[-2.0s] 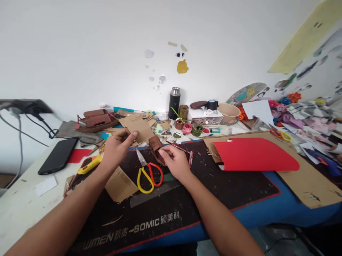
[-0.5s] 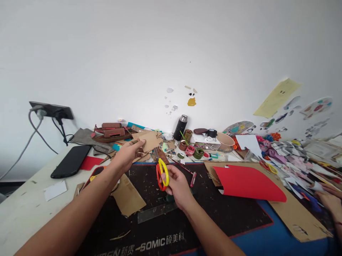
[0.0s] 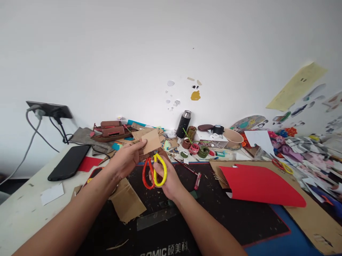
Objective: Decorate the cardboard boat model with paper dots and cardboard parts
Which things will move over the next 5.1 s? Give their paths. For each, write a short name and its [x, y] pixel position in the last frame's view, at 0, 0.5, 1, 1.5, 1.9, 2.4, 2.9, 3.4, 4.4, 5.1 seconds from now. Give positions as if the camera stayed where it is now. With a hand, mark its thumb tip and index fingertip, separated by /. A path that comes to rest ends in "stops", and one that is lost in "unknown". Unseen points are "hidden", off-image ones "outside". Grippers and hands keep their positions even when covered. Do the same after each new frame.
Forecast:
small brown cardboard piece: [151, 141] [147, 142] [137, 133] [144, 137] [146, 140] stops
left hand: [149, 141]/[151, 141] [146, 136]/[144, 141] [134, 132]/[131, 141] [144, 136]/[139, 141] [146, 139]/[142, 143] [147, 141]/[142, 144] [147, 140]/[143, 143] [143, 138]/[139, 143] [145, 140]/[141, 143] [145, 140]/[141, 144]
right hand: [152, 162]/[152, 161] [158, 158]/[152, 159] [164, 160]/[146, 158] [150, 163]/[145, 165] stops

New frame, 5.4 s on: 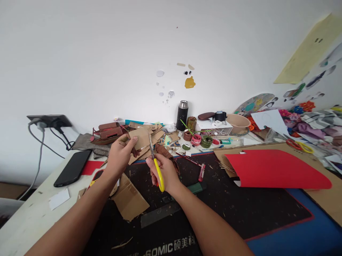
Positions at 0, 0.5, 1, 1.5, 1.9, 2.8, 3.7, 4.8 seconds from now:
scissors with red and yellow handles: [156, 164] [156, 163] [157, 163] [157, 165] [157, 167] [154, 167] stops
left hand: [139, 137]/[136, 140] [140, 138]/[137, 143] [142, 139]/[138, 144] [143, 139]/[139, 144] [143, 139]/[139, 144] [141, 138]/[138, 141] [145, 142]/[139, 145] [143, 139]/[140, 142]
right hand: [145, 158]/[148, 164] [145, 158]/[149, 163] [145, 159]/[152, 165] [146, 160]/[151, 167] [146, 160]/[150, 167] [145, 158]/[145, 165] [144, 160]/[149, 171] [148, 157]/[143, 167]

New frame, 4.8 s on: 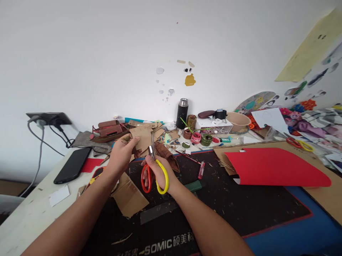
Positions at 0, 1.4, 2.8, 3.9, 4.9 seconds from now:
scissors with red and yellow handles: [154, 166] [157, 164] [143, 179] [141, 182] [144, 179]
small brown cardboard piece: [143, 138] [147, 143] [126, 132] [131, 134] [132, 135]
left hand: [143, 137]/[139, 140] [148, 142]/[145, 142] [124, 129]/[125, 131] [126, 129]/[127, 126] [125, 129]/[127, 126]
right hand: [147, 154]/[142, 164] [150, 151]/[148, 163] [127, 187]/[131, 180] [125, 199]/[127, 179] [128, 175]/[132, 181]

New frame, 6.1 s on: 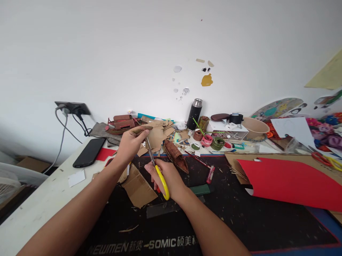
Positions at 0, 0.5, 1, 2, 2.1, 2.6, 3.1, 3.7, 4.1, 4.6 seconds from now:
small brown cardboard piece: [155, 137] [156, 139] [157, 139] [157, 140] [156, 141] [156, 140] [156, 141] [156, 141] [157, 143] [147, 128]
left hand: [150, 130]/[153, 129] [152, 131]/[154, 130] [152, 132]/[154, 131] [153, 132]/[151, 134] [153, 132]/[149, 136] [152, 133]/[148, 136] [153, 133]/[149, 135] [153, 133]/[150, 135] [153, 135]/[150, 137] [140, 124]/[136, 128]
right hand: [142, 166]/[145, 170] [144, 165]/[146, 170] [143, 165]/[146, 171] [143, 164]/[152, 174] [143, 164]/[153, 174] [144, 165]/[153, 175] [146, 166]/[155, 174] [149, 167]/[156, 175] [149, 171]/[151, 176] [142, 169]/[152, 175]

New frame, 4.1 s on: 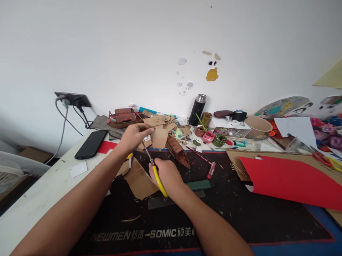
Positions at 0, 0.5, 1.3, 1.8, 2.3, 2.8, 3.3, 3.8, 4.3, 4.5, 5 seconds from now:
scissors with red and yellow handles: [155, 171] [158, 166] [143, 176] [148, 179] stops
small brown cardboard piece: [159, 138] [150, 123] [155, 130] [163, 146] [185, 131] [185, 136] [184, 138] [174, 147] stops
small brown cardboard boat model: [178, 151] [178, 151] [178, 151] [178, 151] [180, 152] [180, 155] [176, 154] [173, 159] stops
left hand: [156, 130]/[153, 131] [143, 117]/[139, 122] [148, 122]/[146, 126] [160, 136]/[157, 140] [172, 146]/[171, 139] [177, 155]/[176, 143] [175, 149]/[173, 145] [168, 153]/[172, 143] [171, 153]/[171, 141] [173, 154]/[172, 143] [173, 152]/[171, 147]
right hand: [150, 165]/[152, 170] [144, 163]/[154, 169] [142, 176]/[146, 170] [170, 145]/[171, 152] [190, 126]/[190, 136] [191, 130]/[192, 141] [189, 132]/[191, 142] [177, 145]/[181, 151] [176, 149]/[179, 153] [177, 148]/[182, 153] [177, 148]/[183, 154]

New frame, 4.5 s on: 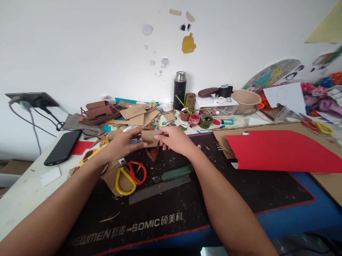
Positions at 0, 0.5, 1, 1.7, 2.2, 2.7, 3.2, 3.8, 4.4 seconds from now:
scissors with red and yellow handles: [128, 174] [128, 174] [128, 174] [128, 174] [128, 174] [128, 174] [124, 173] [130, 172] [132, 142]
small brown cardboard piece: [150, 138] [151, 138] [151, 138] [151, 139] [151, 138] [150, 137] [122, 113] [114, 109] [83, 94]
left hand: [149, 144]/[151, 132] [149, 142]/[150, 136] [150, 142]/[152, 136] [148, 139]/[149, 134] [148, 139]/[148, 140] [146, 137]/[145, 139] [118, 115]/[117, 123] [109, 109]/[111, 120] [80, 97]/[88, 106]
right hand: [156, 137]/[161, 142] [156, 137]/[163, 142] [157, 137]/[164, 142] [157, 138]/[162, 143] [156, 137]/[162, 142] [155, 133]/[157, 137] [111, 183]/[127, 172] [129, 178]/[130, 172] [115, 145]/[125, 144]

